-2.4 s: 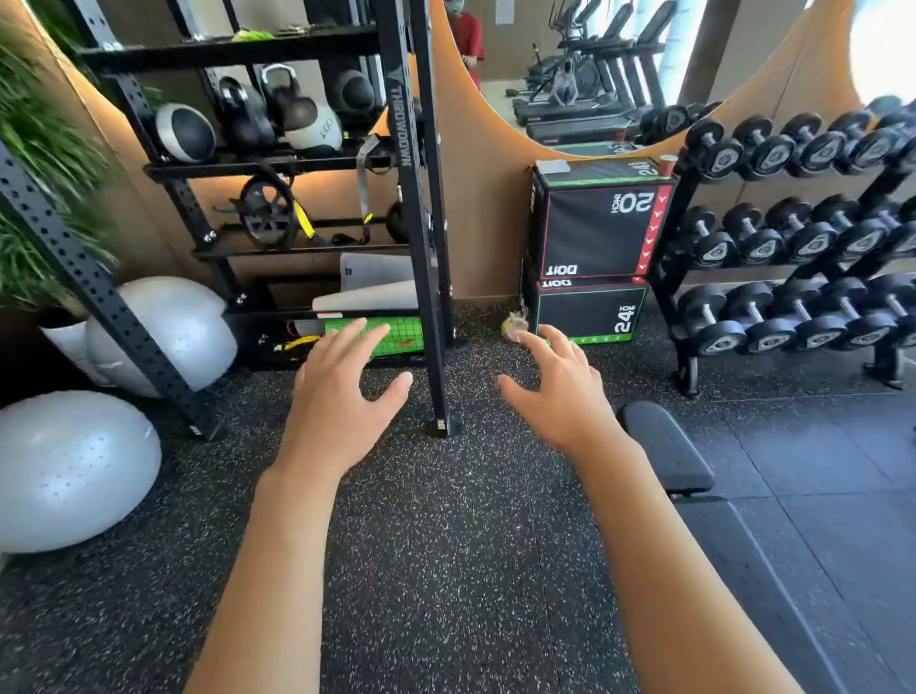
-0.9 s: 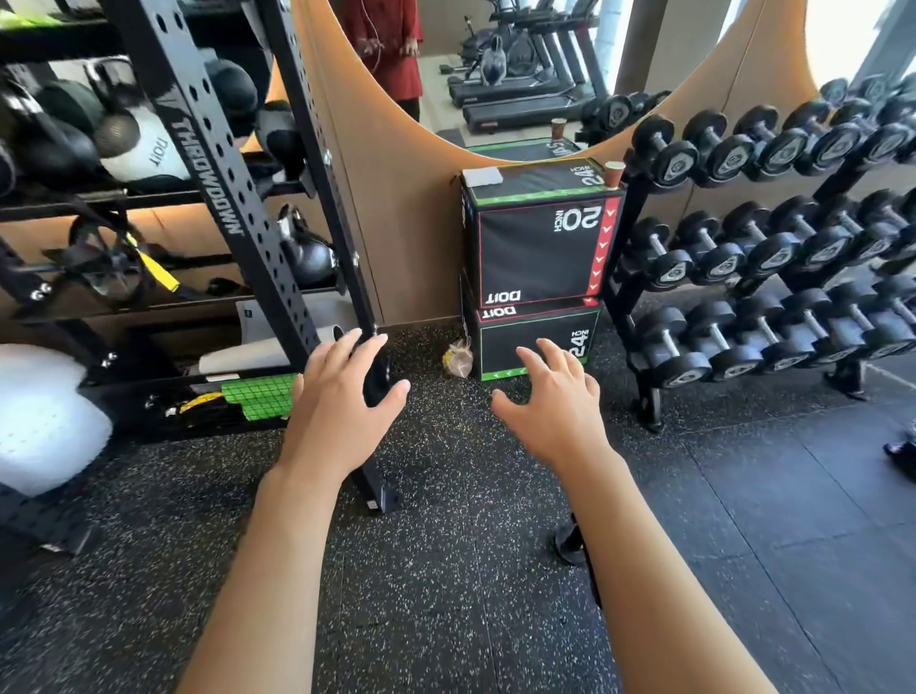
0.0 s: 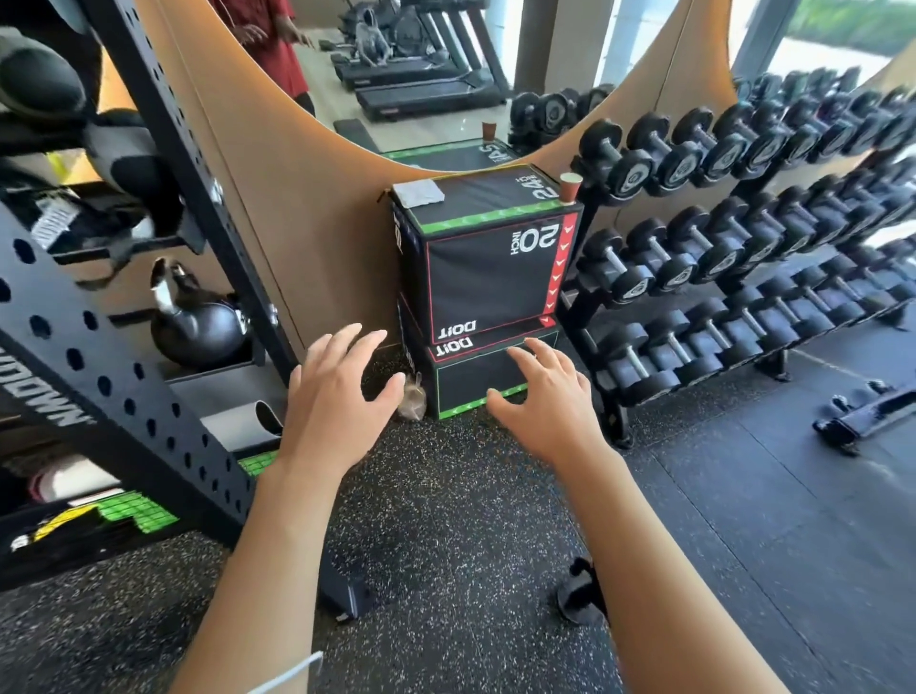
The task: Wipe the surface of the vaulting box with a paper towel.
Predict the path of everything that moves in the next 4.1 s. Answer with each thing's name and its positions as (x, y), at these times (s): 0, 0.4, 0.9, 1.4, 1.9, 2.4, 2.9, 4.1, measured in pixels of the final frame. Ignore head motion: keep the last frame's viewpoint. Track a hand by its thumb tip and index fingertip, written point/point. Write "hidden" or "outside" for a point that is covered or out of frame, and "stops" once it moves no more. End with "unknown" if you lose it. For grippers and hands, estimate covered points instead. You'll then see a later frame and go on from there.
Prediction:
left hand: (396, 373)/(378, 331) (393, 318)/(378, 284) (438, 235)/(422, 210) (464, 202)/(450, 183) (446, 158)/(437, 143) (429, 154)/(421, 144) (432, 158)/(422, 149) (411, 191)/(404, 185)
right hand: (491, 390)/(513, 346) (477, 333)/(493, 300) (504, 251)/(513, 229) (516, 223)/(523, 208) (487, 183)/(496, 173) (468, 173)/(477, 164) (462, 169)/(463, 163) (418, 199)/(419, 196)

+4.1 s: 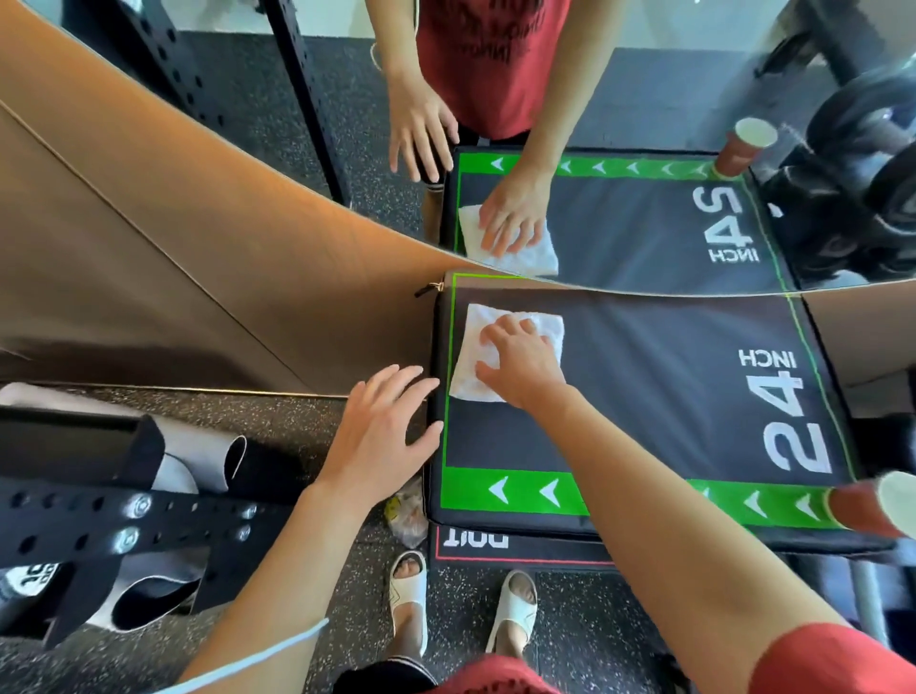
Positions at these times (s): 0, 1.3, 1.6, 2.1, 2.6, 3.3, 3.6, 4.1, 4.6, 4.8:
white paper towel: (505, 352) (612, 466) (607, 473) (607, 462) (600, 452) (625, 460) (613, 443) (610, 440) (652, 442) (670, 461)
left hand: (436, 421)/(434, 380) (544, 497)/(554, 466) (546, 496)/(554, 461) (554, 486)/(561, 451) (565, 489)/(569, 454) (622, 489)/(621, 454) (621, 495)/(618, 463) (615, 494)/(613, 466) (620, 484)/(624, 460) (624, 493)/(637, 469)
right hand: (478, 365)/(487, 348) (579, 489)/(600, 452) (589, 480)/(607, 471) (585, 481)/(604, 449) (596, 457)/(608, 436) (619, 490)/(630, 436) (622, 467)/(623, 430) (621, 478)/(627, 434) (658, 461)/(673, 434) (671, 483)/(696, 456)

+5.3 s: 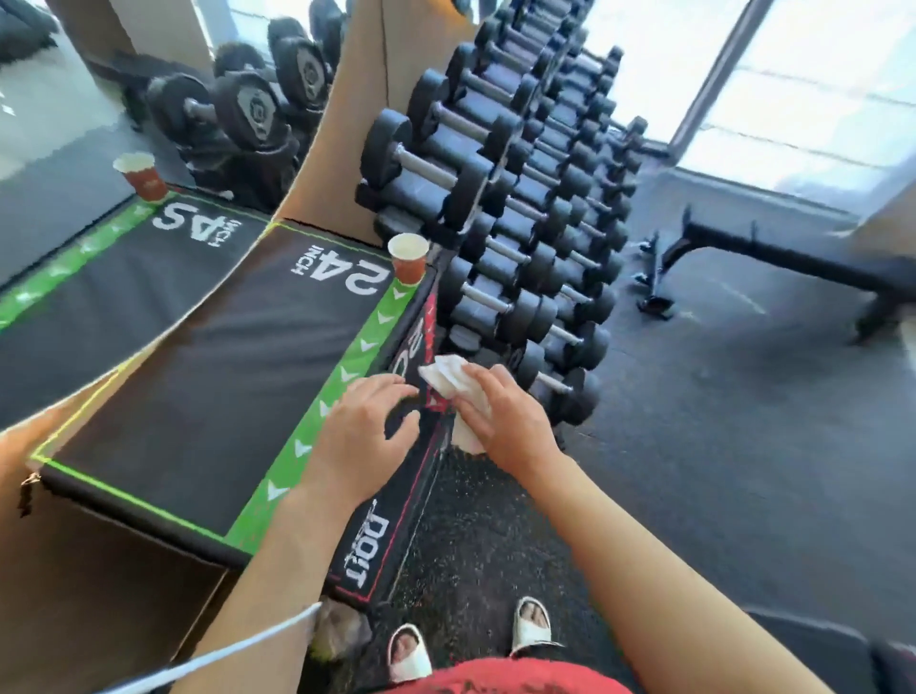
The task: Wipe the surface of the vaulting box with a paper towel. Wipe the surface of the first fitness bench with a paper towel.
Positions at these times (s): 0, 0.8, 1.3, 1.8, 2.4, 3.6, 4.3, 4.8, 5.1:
white paper towel: (458, 392) (907, 573) outside outside outside outside (902, 661) (761, 612) (732, 645)
left hand: (412, 415)/(413, 397) (864, 567)/(862, 539) outside outside outside outside (843, 654)/(827, 616) (752, 664)/(742, 634) (733, 672)/(725, 644)
right hand: (458, 397)/(467, 367) (913, 579)/outside outside outside outside outside (901, 669)/(903, 632) (763, 618)/(765, 593) (738, 663)/(734, 638)

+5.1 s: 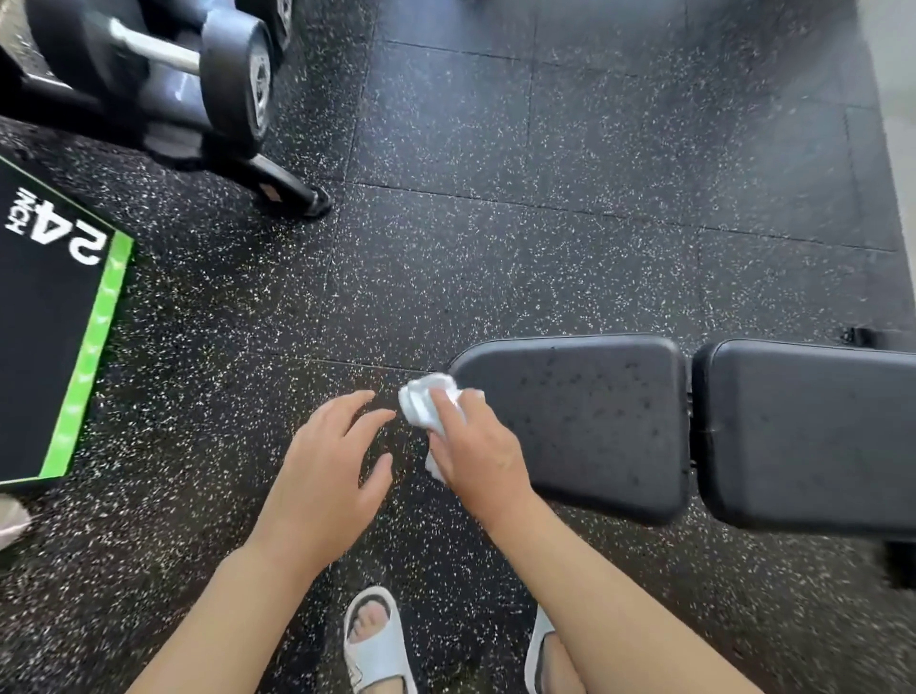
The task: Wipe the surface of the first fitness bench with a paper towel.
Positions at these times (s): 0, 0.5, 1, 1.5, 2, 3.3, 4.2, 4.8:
white paper towel: (432, 411) (467, 341) (482, 415) (479, 420) (424, 361) (617, 328) (510, 336) (519, 348)
left hand: (386, 459)/(387, 414) (421, 449)/(420, 402) (461, 479)/(438, 406) (471, 482)/(438, 385) (471, 477)/(437, 410) (498, 366)/(491, 334) (487, 366)/(477, 340) (487, 370)/(476, 348)
right hand: (439, 436)/(440, 398) (471, 350)/(480, 335) (499, 424)/(499, 395) (496, 433)/(492, 401) (440, 375)/(441, 356) (625, 335)/(635, 318) (510, 330)/(519, 338) (520, 361)/(527, 339)

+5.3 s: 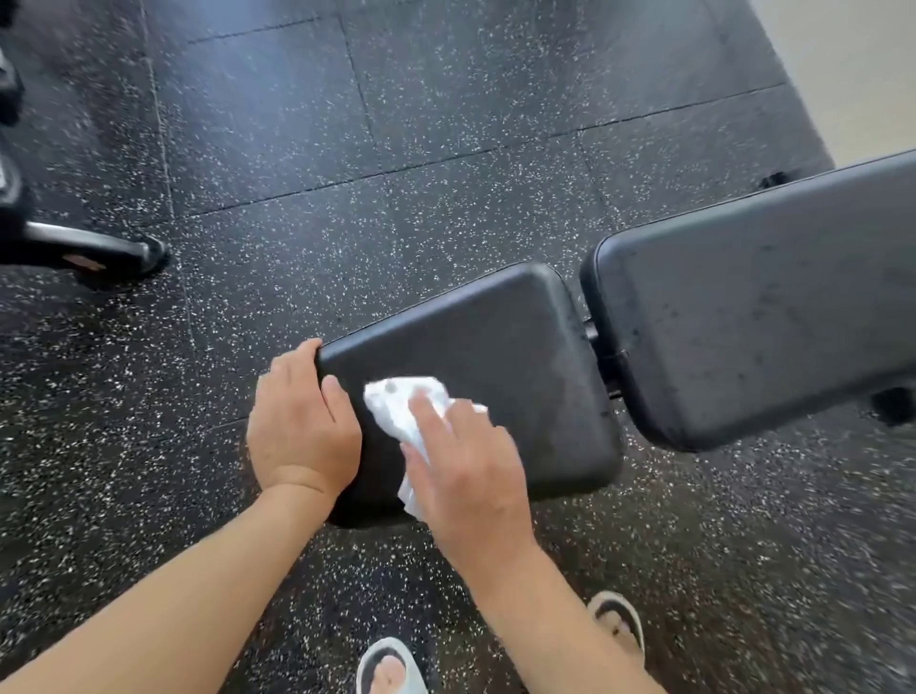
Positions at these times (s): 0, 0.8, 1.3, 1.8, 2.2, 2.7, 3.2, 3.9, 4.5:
white paper towel: (408, 419) (424, 430) (344, 358) (400, 355) (353, 442) (322, 442) (581, 452) (530, 271) (546, 311)
left hand: (328, 378)/(315, 342) (326, 381)/(313, 345) (316, 385)/(317, 358) (277, 456)/(281, 389) (218, 505)/(240, 461) (265, 481)/(271, 431) (462, 356)/(463, 313) (477, 365)/(459, 315) (474, 364)/(456, 313)
right hand: (420, 437)/(426, 395) (451, 442)/(445, 406) (359, 370)/(364, 345) (409, 373)/(408, 344) (376, 450)/(371, 425) (338, 456)/(334, 425) (590, 461)/(592, 424) (537, 271)/(541, 249) (547, 318)/(561, 308)

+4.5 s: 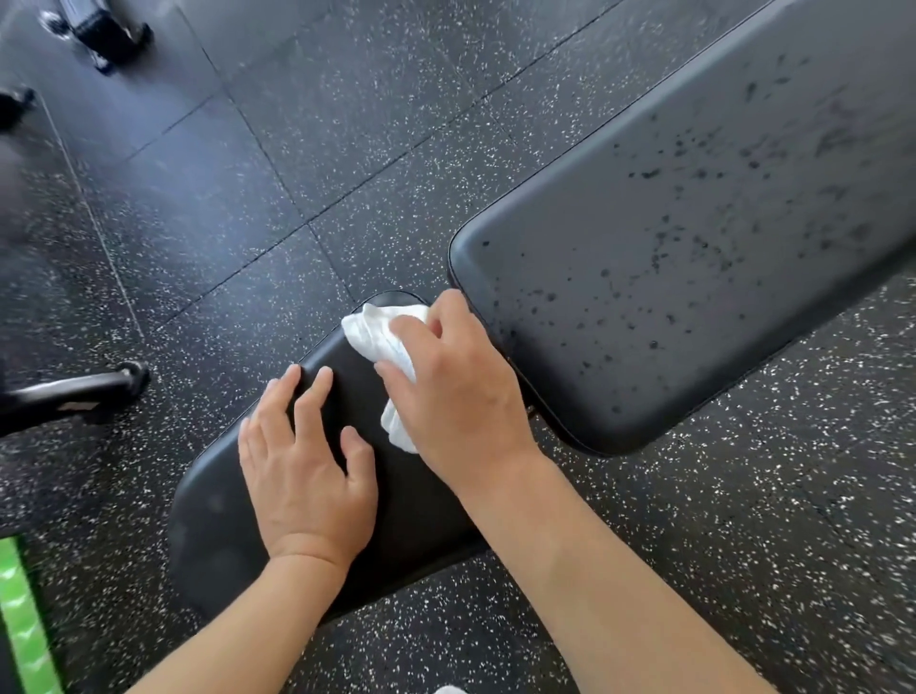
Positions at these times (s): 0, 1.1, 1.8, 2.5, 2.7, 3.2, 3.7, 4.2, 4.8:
white paper towel: (389, 351) (424, 408) (359, 305) (281, 370) (329, 325) (296, 357) (324, 305) (332, 298) (266, 363)
left hand: (344, 430)/(316, 378) (347, 429)/(321, 378) (356, 437)/(331, 377) (366, 445)/(338, 392) (368, 448)/(337, 378) (373, 451)/(341, 382) stops
right hand: (391, 360)/(409, 340) (431, 408)/(431, 376) (327, 295)/(344, 295) (239, 367)/(292, 362) (301, 330)/(319, 338) (261, 361)/(302, 361) (294, 321)/(322, 319) (298, 316)/(323, 325) (235, 371)/(258, 378)

